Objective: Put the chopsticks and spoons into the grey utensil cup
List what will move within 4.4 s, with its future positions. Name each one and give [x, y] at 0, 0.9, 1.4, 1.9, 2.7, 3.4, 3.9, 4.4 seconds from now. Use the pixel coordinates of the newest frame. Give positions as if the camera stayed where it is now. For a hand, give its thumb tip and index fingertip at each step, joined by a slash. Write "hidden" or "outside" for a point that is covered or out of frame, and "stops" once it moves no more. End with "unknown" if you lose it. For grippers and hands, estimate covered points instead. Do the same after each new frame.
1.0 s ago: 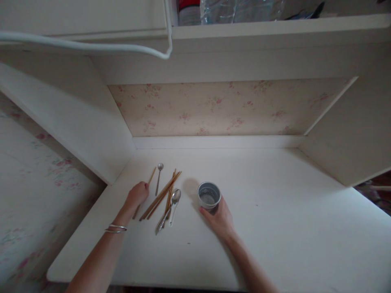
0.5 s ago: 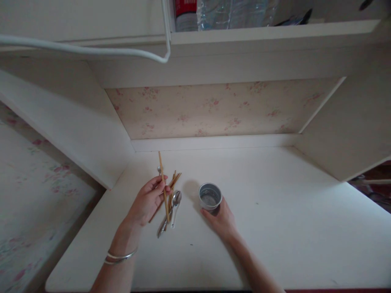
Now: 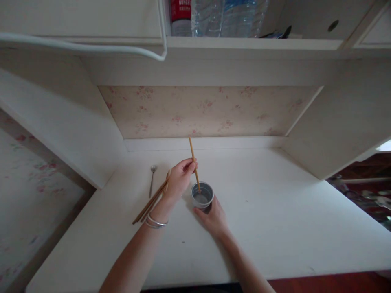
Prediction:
light wooden chopstick: [195, 165] [201, 179] stops
light wooden chopstick: [154, 198] [154, 198] [154, 198] [154, 198] [153, 200] [156, 187] [216, 165] [207, 176]
left hand: [196, 164]/[197, 162] [201, 181]/[200, 177] [209, 207]/[194, 182] [198, 198]/[197, 193] [207, 209]/[198, 186] unknown
right hand: [197, 209]/[204, 191] [198, 209]/[204, 190] [202, 213]/[207, 190] [152, 201]/[151, 194] [147, 206]/[149, 202] [152, 192]/[155, 174] [215, 164]/[213, 164] [205, 174]/[203, 174]

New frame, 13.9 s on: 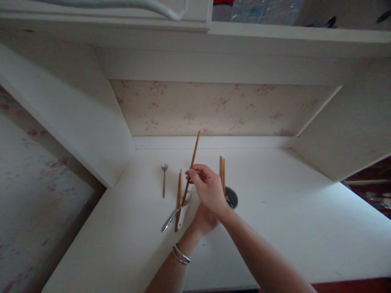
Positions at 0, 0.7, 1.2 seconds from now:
reddish-brown wooden chopstick: [191, 168] [240, 176] [231, 180]
left hand: [227, 210]/[225, 197] [236, 218]/[226, 191] [234, 218]/[225, 191]
right hand: [190, 170]/[189, 170] [240, 174]/[234, 174] [233, 176]/[226, 178]

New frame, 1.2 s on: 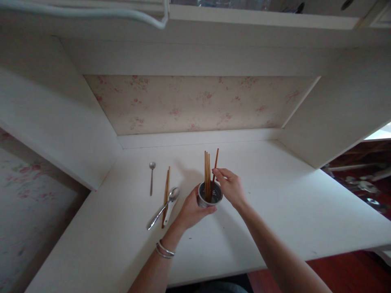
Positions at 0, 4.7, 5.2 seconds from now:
light wooden chopstick: [165, 197] [204, 174] [208, 176]
left hand: [217, 210]/[209, 185] [206, 175]/[206, 175] [208, 178]/[208, 177]

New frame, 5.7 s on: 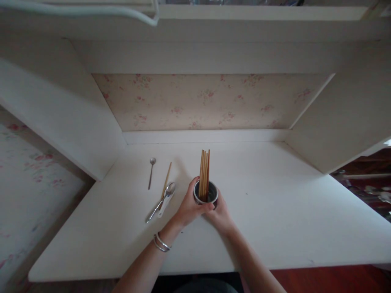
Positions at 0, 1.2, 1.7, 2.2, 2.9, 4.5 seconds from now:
light wooden chopstick: [165, 186] hidden [153, 156] [211, 154] [211, 173] [209, 172]

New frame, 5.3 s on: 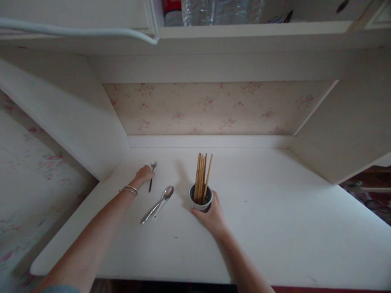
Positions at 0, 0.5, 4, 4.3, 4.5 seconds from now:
small long-handled metal spoon: [152, 177] [165, 162] [190, 177] stops
large metal spoon: [158, 204] [158, 204] [158, 195] [200, 179] [223, 174]
left hand: [155, 176]/[153, 173] [168, 161]/[167, 163] unknown
right hand: [193, 210]/[204, 188] [193, 210]/[203, 189] [156, 188]/[158, 195] [191, 175]/[194, 184] [216, 170]/[218, 180]

